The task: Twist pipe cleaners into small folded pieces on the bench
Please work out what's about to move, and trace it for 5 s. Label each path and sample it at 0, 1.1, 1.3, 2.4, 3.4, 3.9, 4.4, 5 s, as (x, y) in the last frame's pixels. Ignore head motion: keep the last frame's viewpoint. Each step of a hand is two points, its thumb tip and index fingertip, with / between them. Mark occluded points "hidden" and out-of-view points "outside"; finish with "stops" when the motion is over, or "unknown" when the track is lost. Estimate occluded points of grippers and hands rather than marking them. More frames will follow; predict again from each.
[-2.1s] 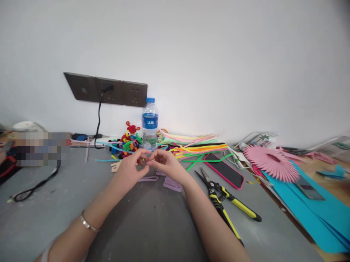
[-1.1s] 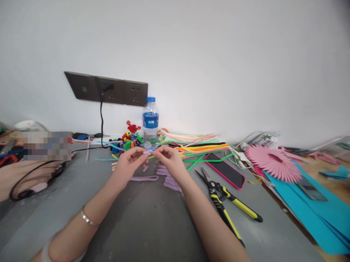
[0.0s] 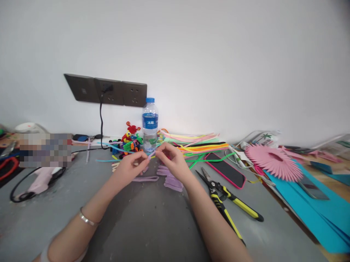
light purple pipe cleaner: (151, 154) (153, 152) (151, 153) (153, 150) (155, 148) (159, 150) (158, 157) (155, 154)
left hand: (153, 162)/(149, 163) (150, 155)/(151, 156) (150, 155)/(150, 160) (148, 153)/(149, 158) (143, 151)/(146, 158) (152, 158)/(151, 153) (152, 160)/(153, 159) (154, 161)/(148, 164)
right hand: (156, 151)/(159, 156) (158, 149)/(160, 154) (157, 149)/(159, 155) (159, 148)/(160, 153) (165, 144)/(166, 149) (167, 142)/(168, 147) (157, 149)/(158, 147) (152, 151)/(156, 156)

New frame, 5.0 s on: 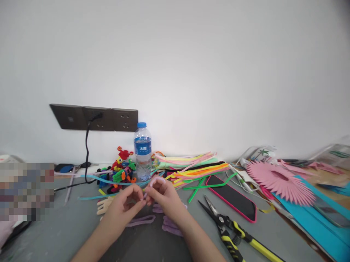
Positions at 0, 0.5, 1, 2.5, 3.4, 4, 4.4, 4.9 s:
left hand: (148, 198)/(141, 202) (142, 195)/(136, 200) (136, 195)/(136, 201) (144, 193)/(143, 194) (136, 189)/(135, 189) (141, 199)/(138, 201) (139, 199)/(140, 202) (139, 200)/(141, 206)
right hand: (145, 187)/(151, 190) (153, 179)/(157, 185) (154, 178)/(158, 186) (153, 180)/(154, 183) (147, 189)/(149, 195) (149, 189)/(153, 194) (149, 190)/(152, 196) (149, 189)/(154, 197)

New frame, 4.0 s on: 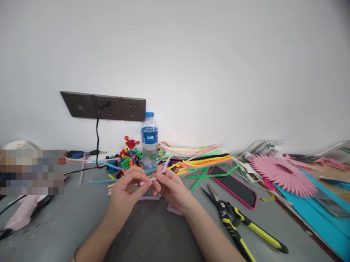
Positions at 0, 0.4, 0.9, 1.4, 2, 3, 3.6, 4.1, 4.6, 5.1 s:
left hand: (150, 182)/(147, 184) (147, 182)/(148, 185) (148, 184)/(149, 188) (151, 180)/(148, 184) (159, 190)/(160, 200) (154, 185)/(152, 194) (149, 179)/(147, 181) (148, 179)/(149, 182) (147, 178)/(148, 179) (148, 178)/(147, 177)
right hand: (158, 173)/(160, 179) (158, 174)/(160, 180) (158, 173)/(162, 181) (158, 173)/(161, 180) (155, 184)/(157, 186) (152, 185)/(151, 185) (153, 174)/(153, 178) stops

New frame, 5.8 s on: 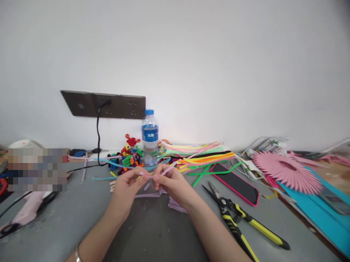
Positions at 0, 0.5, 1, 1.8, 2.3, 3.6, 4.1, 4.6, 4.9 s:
light purple pipe cleaner: (163, 172) (162, 176) (162, 176) (166, 180) (160, 178) (159, 174) (160, 171) (160, 183) (160, 179)
left hand: (148, 175)/(146, 180) (160, 193)/(155, 198) (161, 194)/(159, 200) (152, 173)/(152, 176) (148, 171)/(147, 179) (156, 182)/(156, 188) (157, 180)/(156, 189) (161, 189)/(160, 199) (160, 190)/(157, 196)
right hand: (153, 176)/(158, 180) (157, 187)/(158, 187) (155, 189)/(156, 186) (153, 175)/(158, 182) (154, 178)/(149, 181) (155, 176)/(161, 176) (155, 177)/(161, 175) (159, 194)/(162, 186) (159, 185)/(160, 186)

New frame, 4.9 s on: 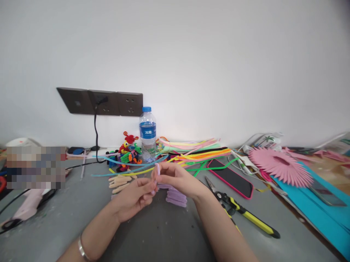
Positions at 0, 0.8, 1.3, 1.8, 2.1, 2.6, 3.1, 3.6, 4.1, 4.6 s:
light purple pipe cleaner: (157, 175) (149, 174) (154, 168) (154, 172) (152, 170) (151, 170) (155, 186) (150, 175) (147, 172) (146, 166)
left hand: (158, 184)/(154, 191) (143, 166)/(145, 171) (151, 174)/(149, 175) (153, 177)/(149, 183) (152, 173)/(146, 181) (150, 173)/(144, 181) (155, 184)/(150, 193) (152, 174)/(147, 184) (147, 168)/(146, 173) (144, 165)/(145, 170)
right hand: (156, 180)/(157, 181) (143, 175)/(146, 177) (151, 171)/(152, 172) (152, 171)/(156, 171) (150, 171)/(154, 170) (150, 172)/(154, 171) (155, 183)/(157, 182) (152, 173)/(155, 174) (148, 173)/(150, 178) (150, 168)/(149, 171)

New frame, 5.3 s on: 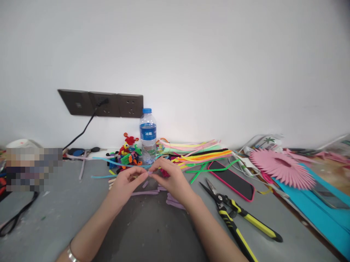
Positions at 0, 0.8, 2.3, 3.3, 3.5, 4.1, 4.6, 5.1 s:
light purple pipe cleaner: (149, 173) (152, 177) (147, 172) (149, 172) (149, 173) (148, 186) (145, 195) (140, 209)
light purple pipe cleaner: (144, 193) (144, 193) (144, 193) (144, 193) (144, 193) (144, 193) (122, 212) (130, 181)
left hand: (150, 174)/(148, 177) (150, 177)/(149, 180) (144, 172)/(144, 174) (147, 170)/(149, 175) (150, 171)/(151, 176) (142, 185)/(138, 190) unknown
right hand: (150, 174)/(150, 175) (153, 178)/(156, 178) (149, 172)/(150, 173) (152, 170)/(153, 168) (152, 172)/(154, 169) (152, 184)/(149, 185) (141, 196)/(141, 194) (147, 174)/(151, 177)

